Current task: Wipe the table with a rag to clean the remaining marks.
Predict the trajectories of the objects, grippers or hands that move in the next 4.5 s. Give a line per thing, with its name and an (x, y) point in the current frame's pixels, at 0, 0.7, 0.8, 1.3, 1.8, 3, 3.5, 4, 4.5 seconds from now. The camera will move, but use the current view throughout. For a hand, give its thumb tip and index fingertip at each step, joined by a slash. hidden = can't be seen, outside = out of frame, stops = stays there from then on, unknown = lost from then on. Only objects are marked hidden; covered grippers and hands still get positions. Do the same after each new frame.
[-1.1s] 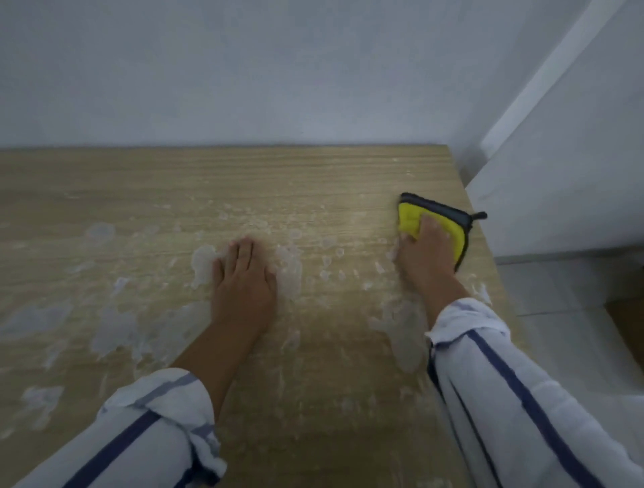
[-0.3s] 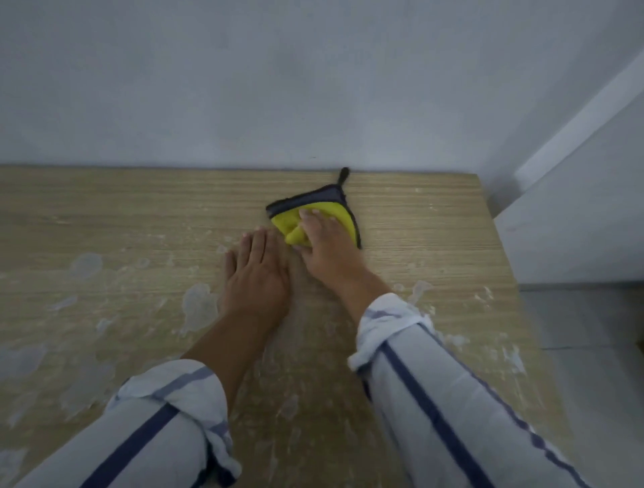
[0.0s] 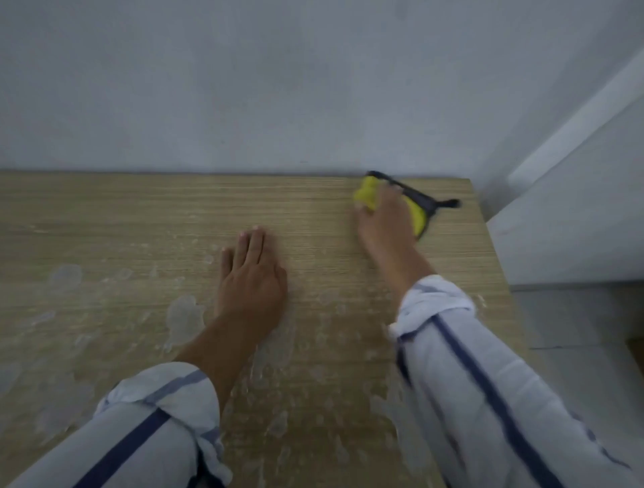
yellow rag with dark gray trim: (395, 204) (346, 279) (398, 297) (291, 325) (361, 391) outside outside outside outside
left hand: (278, 260)/(265, 228) (275, 266)/(263, 238) (272, 289)/(261, 258) (224, 384)/(206, 342) (269, 400)/(254, 352) outside/(332, 447) outside outside outside/(18, 439)
right hand: (360, 204)/(381, 190) (326, 311)/(333, 290) (373, 324)/(378, 314) (272, 353)/(282, 307) (326, 419)/(347, 368) outside outside outside outside/(95, 478)

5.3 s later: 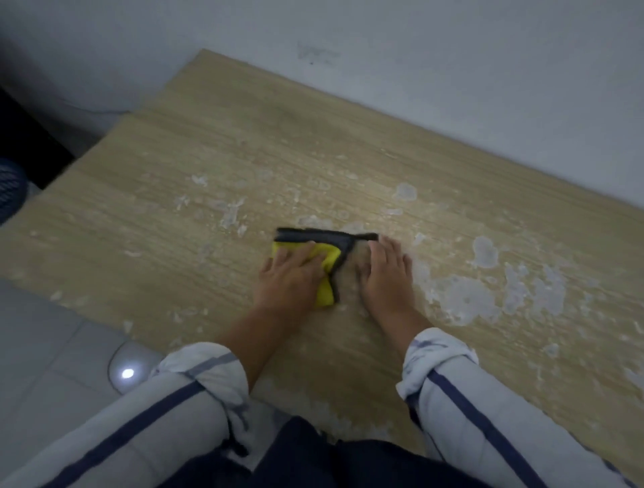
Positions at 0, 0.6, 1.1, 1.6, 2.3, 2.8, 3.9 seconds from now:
yellow rag with dark gray trim: (310, 263) (163, 230) (20, 238) (91, 233) (366, 165) (255, 75) (227, 81)
left hand: (319, 275)/(322, 253) (187, 234)/(178, 217) (45, 235)/(42, 230) (109, 226)/(99, 227) (321, 134)/(313, 137) (236, 49)/(245, 61) (223, 101)/(218, 81)
right hand: (364, 260)/(375, 239) (312, 237)/(327, 218) (266, 230)/(278, 208) (275, 234)/(280, 215) (384, 114)/(388, 107) (280, 45)/(299, 10) (255, 112)/(270, 100)

